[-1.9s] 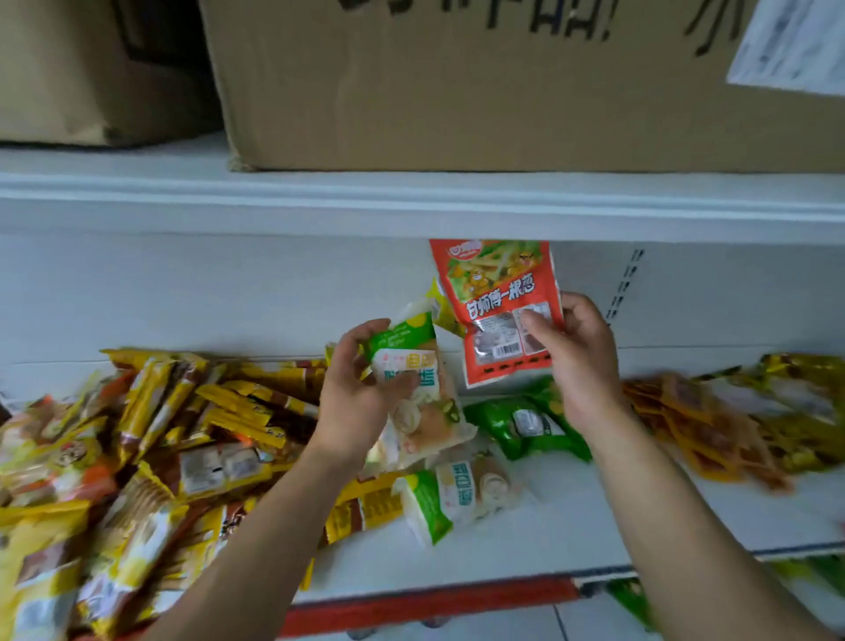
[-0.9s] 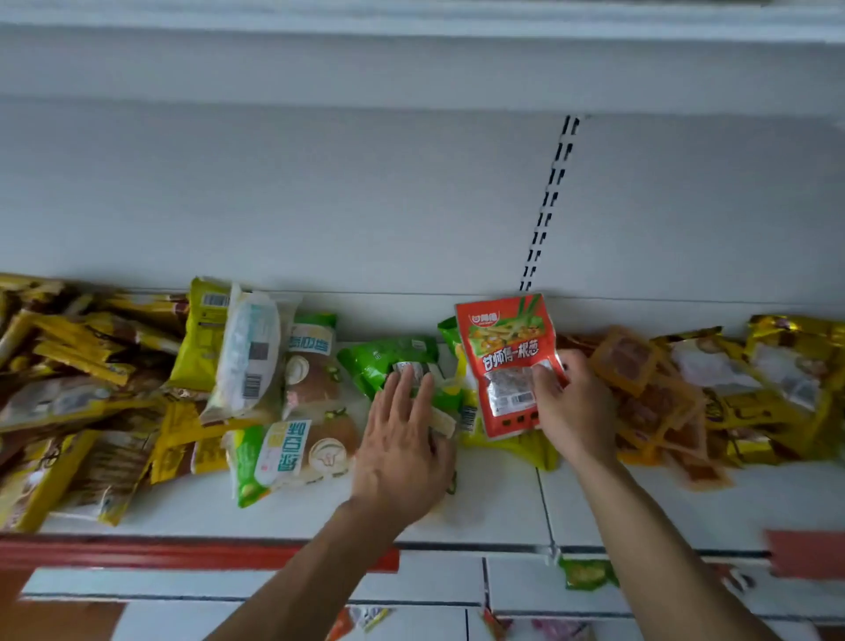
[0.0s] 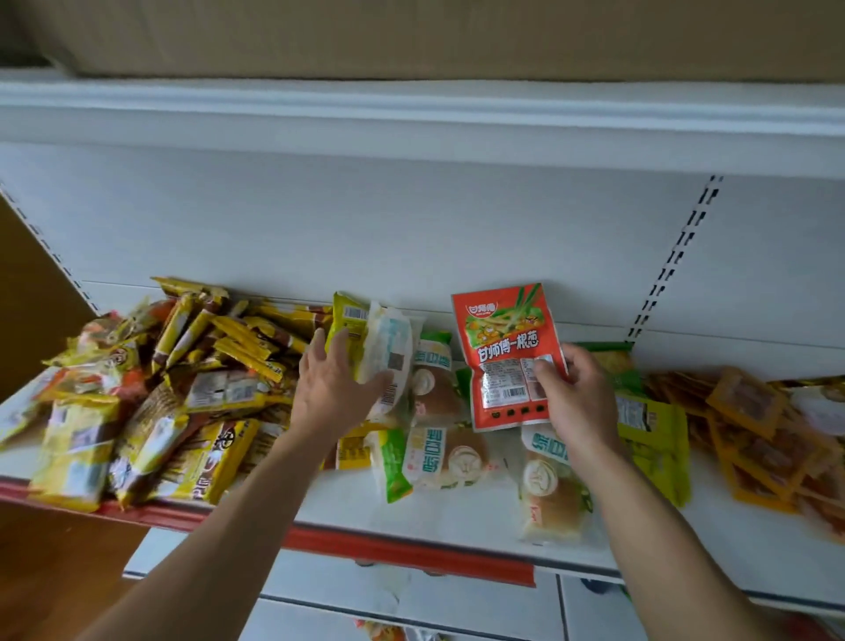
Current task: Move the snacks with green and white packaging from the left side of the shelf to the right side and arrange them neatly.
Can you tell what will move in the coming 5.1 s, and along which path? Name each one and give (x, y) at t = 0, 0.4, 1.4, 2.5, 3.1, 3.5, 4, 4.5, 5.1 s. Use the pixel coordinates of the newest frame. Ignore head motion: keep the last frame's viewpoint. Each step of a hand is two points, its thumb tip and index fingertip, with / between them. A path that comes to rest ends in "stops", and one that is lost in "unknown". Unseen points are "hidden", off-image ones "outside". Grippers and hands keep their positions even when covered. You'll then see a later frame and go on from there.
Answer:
red snack packet: (510, 355) (458, 353) (686, 411) outside outside outside outside hidden hidden
green and white snack packet: (552, 473) (552, 473) (552, 473) (552, 473) (552, 473) (552, 473) (552, 473) (562, 455) (540, 435)
yellow-green snack bag: (349, 324) (352, 340) (569, 354) outside outside outside (834, 450) (651, 379) (638, 378)
left hand: (388, 370)/(342, 327) (349, 354)/(343, 337) (543, 347)/(551, 337) outside outside outside (819, 457)/(815, 430) (598, 482)/(562, 410) (560, 450)/(543, 385)
right hand: (540, 357)/(542, 351) (455, 359)/(455, 358) (708, 441)/(705, 438) outside outside outside outside (658, 400)/(675, 369) (631, 406)/(636, 379)

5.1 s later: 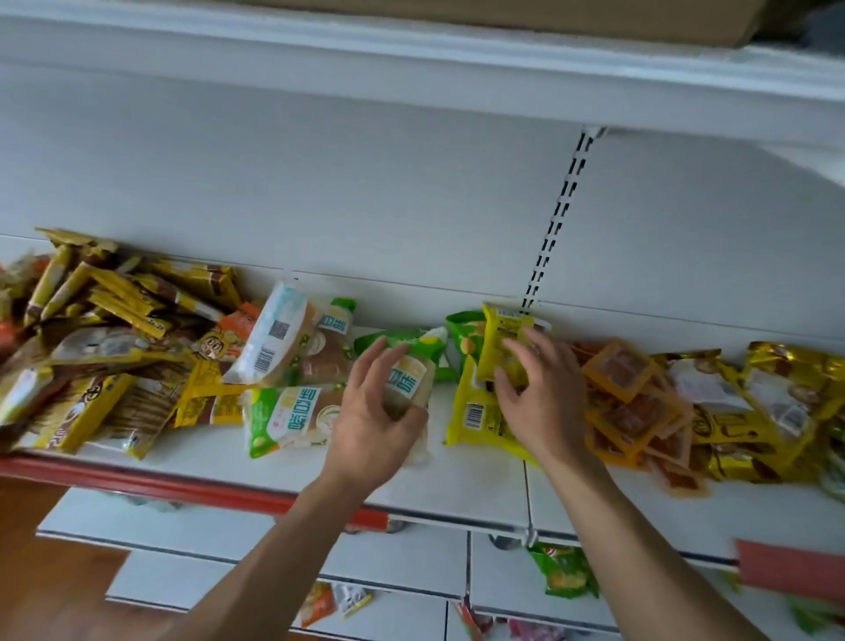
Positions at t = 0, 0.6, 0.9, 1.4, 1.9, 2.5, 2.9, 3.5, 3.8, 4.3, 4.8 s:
green and white snack packet: (404, 394) (249, 361) (255, 340) (287, 343) (281, 342) (381, 393) (385, 381) (450, 372) (466, 371) (500, 375) (477, 367)
green and white snack packet with barcode: (273, 336) (273, 336) (273, 336) (330, 322) (336, 328) (406, 328) (410, 345) stops
green and white snack packet: (326, 344) (326, 344) (326, 344) (366, 347) (374, 347) (461, 350) (440, 350) (489, 343) (501, 342) (529, 343) (513, 351)
green and white snack packet: (298, 418) (298, 418) (298, 418) (313, 421) (320, 423) (393, 473) (414, 460) (493, 450) stops
yellow-green snack bag: (510, 344) (523, 350) (523, 350) (523, 350) (523, 350) (523, 350) (533, 355) (557, 329) (569, 332) (595, 341) (586, 341)
yellow-green snack bag: (482, 416) (482, 416) (482, 416) (482, 416) (482, 416) (482, 416) (508, 446) (516, 416) (527, 423) (545, 435) (565, 448)
left hand: (417, 407)/(408, 346) (271, 374)/(242, 317) (273, 340)/(248, 294) (289, 344)/(278, 297) (288, 345)/(270, 293) (392, 400)/(370, 329) (384, 400)/(380, 339) (456, 389)/(444, 339) (474, 391)/(462, 339) (516, 397)/(499, 339) (493, 387)/(477, 330)
right hand: (499, 369)/(507, 344) (412, 362)/(410, 338) (306, 394)/(328, 344) (322, 378)/(359, 335) (346, 360)/(368, 328) (414, 406)/(425, 376) (488, 414)/(526, 398) (525, 395)/(534, 374) (537, 400)/(543, 377) (567, 404)/(570, 387) (556, 396)/(569, 372)

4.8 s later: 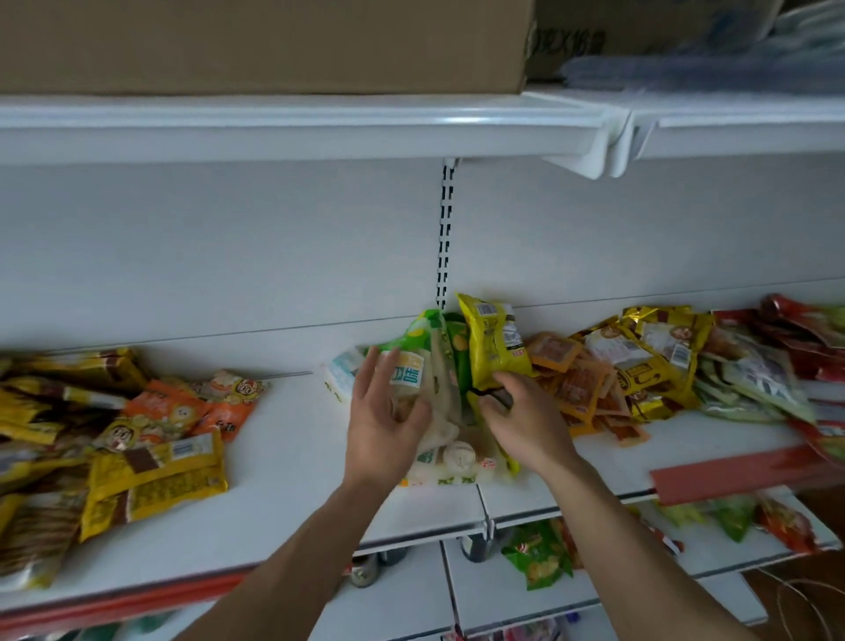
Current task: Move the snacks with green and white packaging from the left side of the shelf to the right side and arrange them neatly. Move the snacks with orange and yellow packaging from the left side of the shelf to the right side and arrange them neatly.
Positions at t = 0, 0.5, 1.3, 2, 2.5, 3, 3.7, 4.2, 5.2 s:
green and white snack packet: (407, 383) (398, 364) (388, 367) (379, 369) stops
bunch of orange and yellow snack packets: (178, 410) (178, 410) (178, 410) (178, 410) (178, 410) (178, 410) (206, 399) (202, 361) (294, 365)
yellow biscuit stick packet: (154, 481) (154, 481) (154, 481) (154, 481) (154, 481) (154, 481) (154, 481) (154, 481) (220, 491)
left hand: (423, 397)/(398, 349) (423, 359)/(390, 331) (252, 394)/(253, 382) (156, 503)/(162, 443) (149, 474)/(157, 423) (115, 484)/(120, 452) (180, 422)/(159, 398) (174, 390)/(170, 352) (238, 454)/(235, 399)
right hand: (481, 391)/(489, 367) (480, 390)/(488, 370) (331, 326)/(341, 308) (198, 447)/(208, 418) (202, 436)/(211, 425) (209, 442)/(210, 428) (196, 404)/(232, 397) (159, 347)/(184, 335) (251, 360)/(289, 341)

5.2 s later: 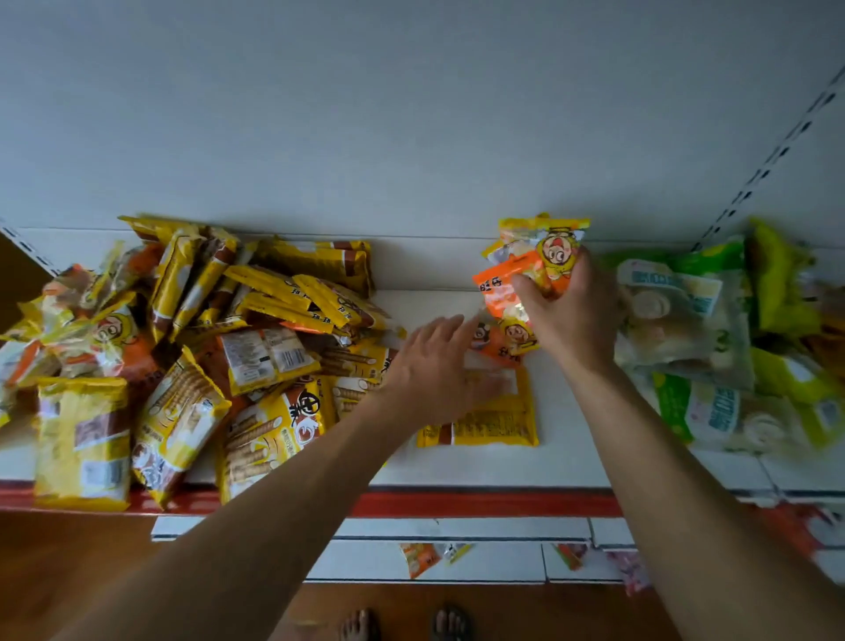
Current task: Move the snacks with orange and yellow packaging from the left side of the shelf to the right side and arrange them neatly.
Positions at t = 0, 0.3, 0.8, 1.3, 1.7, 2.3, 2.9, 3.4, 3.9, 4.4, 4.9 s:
bunch of orange and yellow snack packets: (531, 284) (505, 311) (533, 350) (559, 392) (544, 362) (545, 357) (501, 344) stops
yellow biscuit stick packet: (482, 410) (480, 409) (434, 314) (411, 315) stops
bunch of orange and yellow snack packets: hidden hidden hidden hidden hidden hidden (25, 380) (25, 380) (28, 373) outside (10, 291)
left hand: (504, 377)/(482, 315) (490, 412)/(486, 358) (446, 282)/(435, 235) (559, 386)/(531, 309) (548, 396)/(526, 316) (527, 355)/(521, 311) (190, 361)/(185, 319) (71, 442)/(25, 356) (3, 425)/outside outside outside
right hand: (518, 276)/(555, 259) (501, 306)/(521, 286) (540, 349)/(551, 337) (567, 379)/(582, 341) (568, 348)/(568, 321) (551, 341)/(549, 324) (243, 322)/(249, 291) (93, 359)/(128, 316) (104, 344)/(136, 321) (94, 266)/(102, 262) (16, 267)/(17, 260)

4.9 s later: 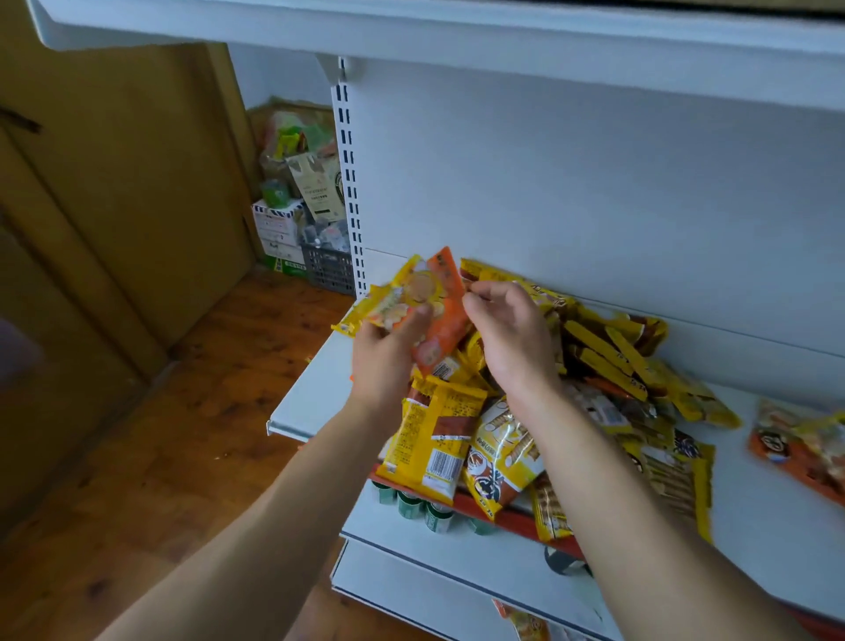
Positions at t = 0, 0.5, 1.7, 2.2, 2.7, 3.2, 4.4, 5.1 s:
bunch of orange and yellow snack packets: (420, 307) (336, 293) (402, 296) (426, 305) (433, 273) (534, 274) (832, 422) (815, 416)
bunch of orange and yellow snack packets: (405, 310) (397, 311) (467, 287) (493, 295) (489, 253) (574, 236) outside (842, 405)
left hand: (427, 309)/(422, 307) (329, 288)/(327, 286) (375, 278)/(397, 284) (409, 285)/(421, 294) (413, 251)/(432, 255) (500, 253)/(527, 261) (844, 446)/(815, 392) outside/(830, 424)
right hand: (465, 295)/(469, 291) (375, 318)/(426, 280) (465, 286)/(475, 274) (493, 296)/(508, 286) (493, 250)/(510, 249) (564, 259)/(579, 262) outside outside

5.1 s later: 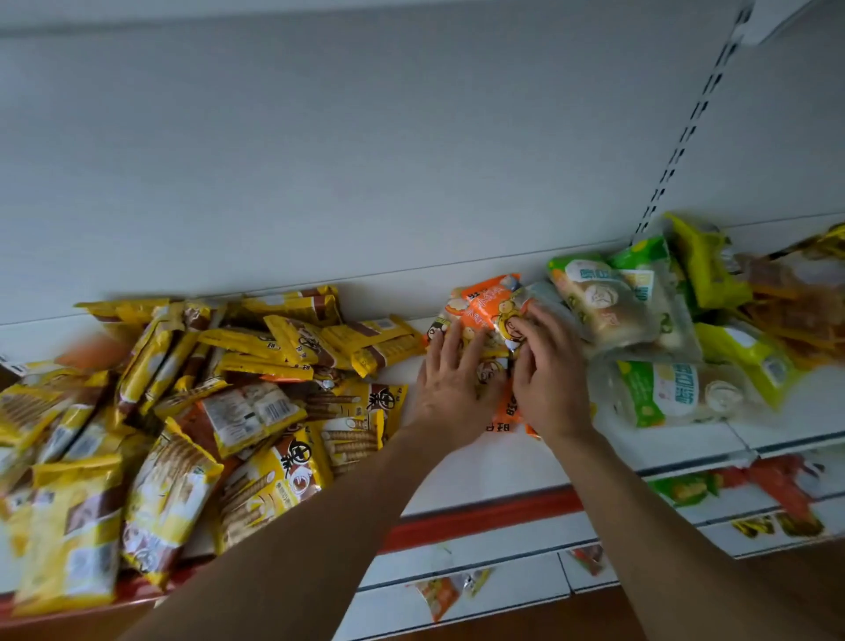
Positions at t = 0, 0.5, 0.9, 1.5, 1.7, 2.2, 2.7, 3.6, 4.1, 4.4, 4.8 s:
bunch of orange and yellow snack packets: outside outside outside outside outside outside outside outside outside outside (274, 357)
left hand: (499, 371)/(481, 323) (405, 354)/(414, 336) (83, 482)/(76, 427) (32, 569)/(19, 474) outside outside outside outside outside outside (255, 348)/(285, 327)
right hand: (527, 345)/(516, 323) (441, 333)/(445, 316) (181, 428)/(219, 379) (166, 474)/(203, 438) (224, 457)/(222, 437) (227, 449)/(220, 421) (158, 394)/(140, 379) outside outside outside (233, 402)/(259, 343)

